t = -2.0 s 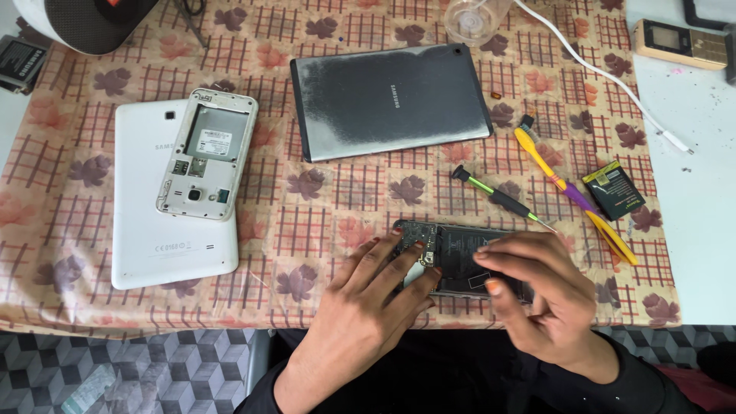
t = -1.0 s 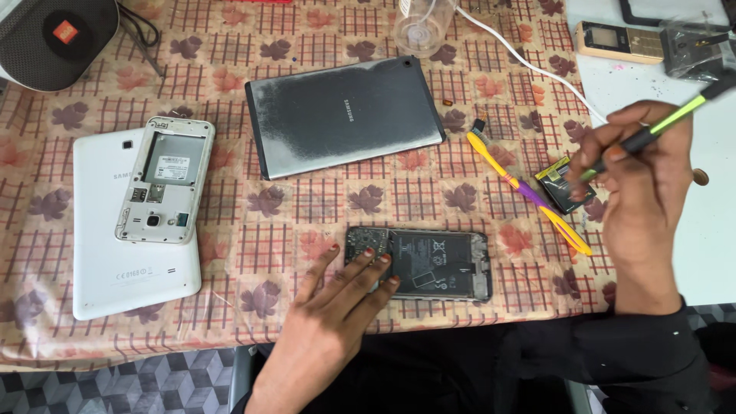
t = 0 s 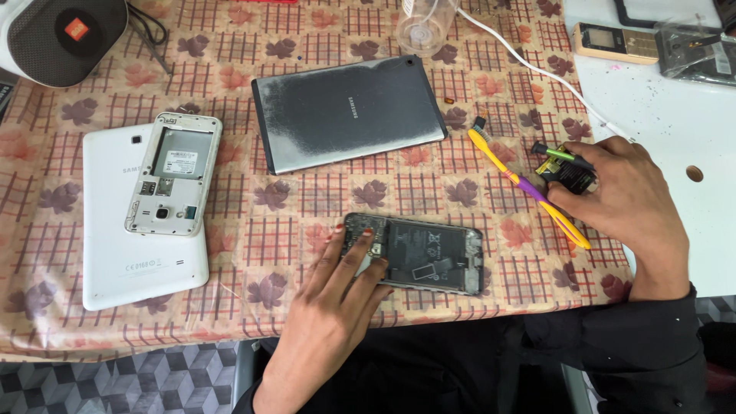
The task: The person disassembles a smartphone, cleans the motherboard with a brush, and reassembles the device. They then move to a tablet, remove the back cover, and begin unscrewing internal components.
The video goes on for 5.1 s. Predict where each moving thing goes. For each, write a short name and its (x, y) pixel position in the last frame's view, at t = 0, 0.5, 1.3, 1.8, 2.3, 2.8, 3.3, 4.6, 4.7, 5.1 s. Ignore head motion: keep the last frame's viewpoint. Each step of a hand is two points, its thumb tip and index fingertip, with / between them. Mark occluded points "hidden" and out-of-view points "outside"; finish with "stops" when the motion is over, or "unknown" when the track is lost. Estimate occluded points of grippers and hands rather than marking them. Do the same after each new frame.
opened black smartphone: (414, 254) (431, 254) (431, 254) (463, 172) (484, 196) stops
green and black screwdriver: (575, 160) (612, 158) (425, 301) (491, 178) (366, 202) (382, 183) (398, 261) (359, 266) (355, 264) (349, 246)
black and yellow phone battery: (566, 175) (580, 169) (397, 316) (463, 204) (351, 242) (343, 242) (337, 267) (346, 260) (342, 259) (337, 259)
white smartphone without back cover: (174, 174) (174, 174) (265, 258) (319, 262) (319, 248) (308, 247) (308, 247) (316, 249) stops
left hand: (387, 292)/(380, 263) (240, 235)/(200, 210) (271, 296)/(252, 260) (307, 305)/(320, 274) (283, 274)/(300, 247) (334, 258)/(320, 249) (353, 276)/(341, 256) (330, 292)/(305, 243) (330, 292)/(305, 245) (341, 297)/(305, 242)
right hand: (554, 194)/(579, 149) (591, 162)/(605, 142) (433, 317)/(425, 301) (476, 196)/(476, 182) (355, 229)/(347, 226) (370, 236)/(350, 202) (360, 286)/(344, 261) (377, 281)/(342, 253) (374, 283)/(347, 252) (363, 275)/(343, 243)

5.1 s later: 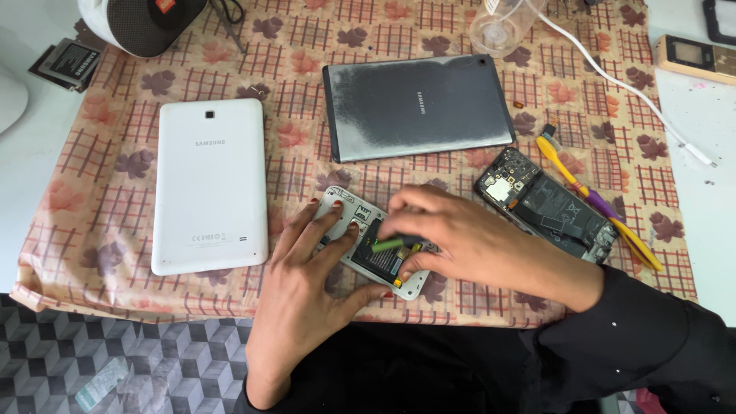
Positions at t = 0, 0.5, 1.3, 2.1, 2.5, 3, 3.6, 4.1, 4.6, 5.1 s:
opened black smartphone: (546, 208) (546, 208) (546, 208) (506, 253) (485, 273) (492, 276) (461, 279) (400, 254) (348, 245) (196, 190)
green and black screwdriver: (394, 243) (417, 251) (659, 335) (482, 384) (541, 400) (594, 335) (548, 345) (468, 393) (545, 383) (539, 380)
black and yellow phone battery: (383, 254) (382, 251) (287, 268) (200, 186) (200, 193) (200, 193) (200, 193) (200, 193) (200, 193) hidden
white smartphone without back cover: (370, 241) (365, 241) (288, 266) (191, 176) (192, 180) (192, 180) (192, 180) (192, 180) (192, 180) hidden
left hand: (383, 292)/(352, 234) (409, 333)/(397, 248) (295, 301)/(297, 282) (219, 252)/(207, 190) (430, 306)/(442, 271) (442, 293)/(442, 254) (420, 295)/(404, 266) (406, 319)/(439, 268) (333, 280)/(364, 239) (203, 236)/(224, 188)
right hand: (403, 273)/(388, 238) (412, 290)/(424, 253) (624, 313)/(641, 291) (474, 336)/(481, 319) (533, 345)/(516, 339) (586, 346)/(574, 300) (524, 347)/(523, 301) (449, 343)/(458, 332) (511, 330)/(513, 318) (509, 333)/(509, 318)

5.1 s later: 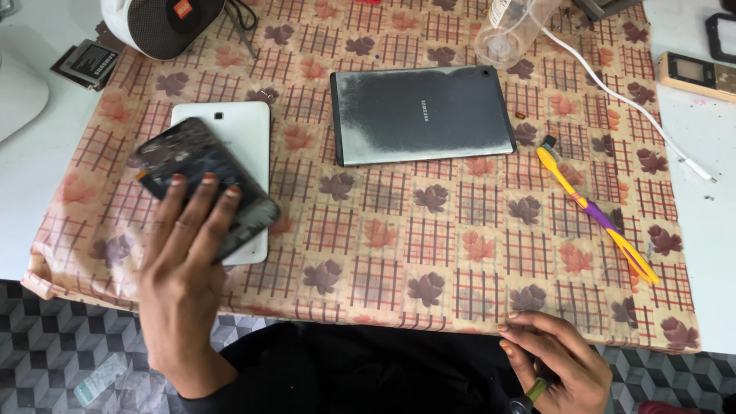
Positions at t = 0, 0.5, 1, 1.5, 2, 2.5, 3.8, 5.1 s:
green and black screwdriver: (536, 391) (501, 221) (447, 105) (461, 218) (487, 226) (494, 259) (455, 144) (547, 180)
grey Samsung tablet back cover: (422, 115) (422, 115) (419, 118) (427, 221) (440, 251) (436, 224) (412, 114) (406, 114)
black tablet body with white battery: hidden hidden hidden hidden hidden (432, 291) (431, 250) (417, 253)
left hand: (209, 234)/(231, 188) (228, 263)/(226, 180) (289, 237)/(285, 187) (385, 278)/(364, 200) (396, 305)/(383, 215) (386, 273)/(370, 227) (362, 269)/(366, 208) (430, 323)/(439, 278)
right hand: (507, 342)/(507, 327) (512, 213)/(506, 176) (443, 108)/(455, 63) (448, 218)/(471, 159) (469, 234)/(479, 210) (481, 306)/(468, 176) (444, 181)/(439, 80) (546, 180)/(535, 172)

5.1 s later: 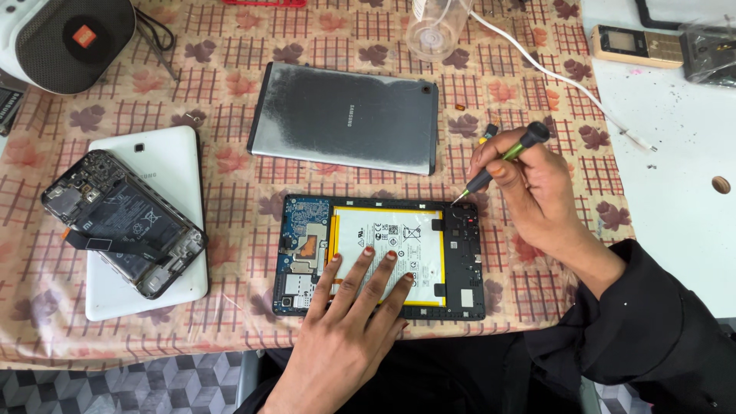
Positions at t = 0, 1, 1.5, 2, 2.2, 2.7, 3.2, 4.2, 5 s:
green and black screwdriver: (495, 167) (474, 172) (479, 163) (484, 164) (488, 166) (487, 162) (483, 162) (478, 158) (476, 160)
left hand: (401, 326)/(404, 279) (399, 325)/(403, 278) (398, 325)/(402, 279) (399, 324)/(401, 278) (440, 346)/(430, 285) (488, 308)/(451, 238) (429, 219)/(437, 215) (378, 144)/(388, 109) (336, 150)/(286, 58)
right hand: (492, 168)/(484, 160) (465, 189)/(483, 132) (483, 177)/(509, 130) (479, 174)/(516, 126) (480, 170)/(519, 119) (475, 177)/(520, 119) (482, 177)/(514, 128) (476, 171)/(516, 120) (468, 184)/(509, 128)

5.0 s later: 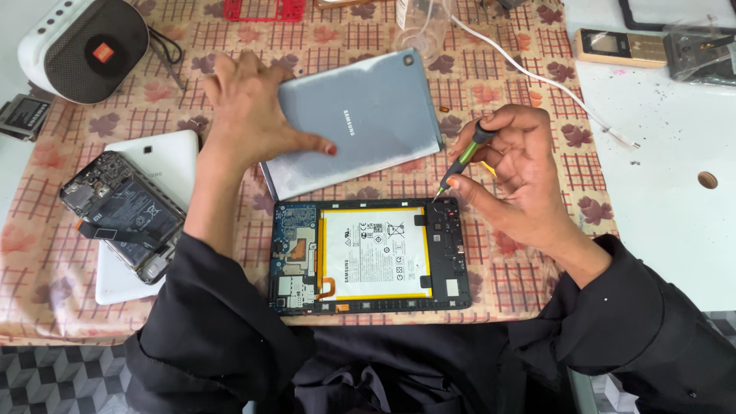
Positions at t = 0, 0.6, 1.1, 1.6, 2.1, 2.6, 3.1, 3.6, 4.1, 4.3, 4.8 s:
green and black screwdriver: (461, 160) (459, 165) (461, 166) (459, 174) (461, 168) (465, 166) (477, 155) (493, 170) (487, 171) (487, 173) (484, 179)
grey Samsung tablet back cover: (345, 125) (363, 137) (361, 138) (359, 154) stops
left hand: (333, 155)/(287, 70) (358, 187)/(340, 171) (412, 192)/(411, 183) (409, 200)/(402, 194) (419, 204)/(426, 198) (420, 206)/(427, 199) (423, 196)/(427, 191) (398, 165)/(414, 157) (392, 160)/(411, 156) (402, 164)/(419, 161) (434, 202)/(443, 195)
right hand: (456, 183)/(490, 128) (461, 183)/(489, 136) (462, 182)/(489, 136) (458, 191)/(478, 142) (453, 185)/(489, 135) (470, 177)/(500, 133) (482, 164)/(524, 120) (494, 180)/(528, 129) (489, 183)/(524, 132) (488, 184)/(521, 135) (479, 190)/(516, 143)

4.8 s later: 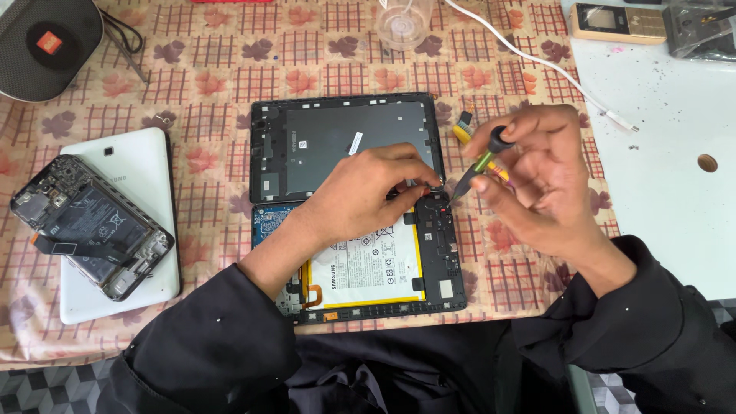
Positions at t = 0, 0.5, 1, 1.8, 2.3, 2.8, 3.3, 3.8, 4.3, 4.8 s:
green and black screwdriver: (476, 168) (475, 167) (473, 163) (472, 164) (473, 167) (470, 165) (474, 159) (512, 138) (485, 163) (480, 170)
left hand: (424, 193)/(434, 185) (425, 210)/(436, 203) (426, 209)/(436, 198) (424, 198)/(434, 190) (424, 212)/(427, 198) (433, 200)/(440, 194) (446, 205)/(438, 198) (451, 200)/(450, 177) (400, 138)/(394, 132) (412, 149)/(415, 134)
right hand: (472, 180)/(510, 129) (480, 172)/(505, 125) (472, 182)/(500, 127) (469, 191)/(497, 129) (476, 183)/(505, 127) (466, 187)/(501, 131) (479, 170)/(508, 119) (510, 152)/(573, 84) (481, 180)/(518, 118) (478, 189)/(510, 128)

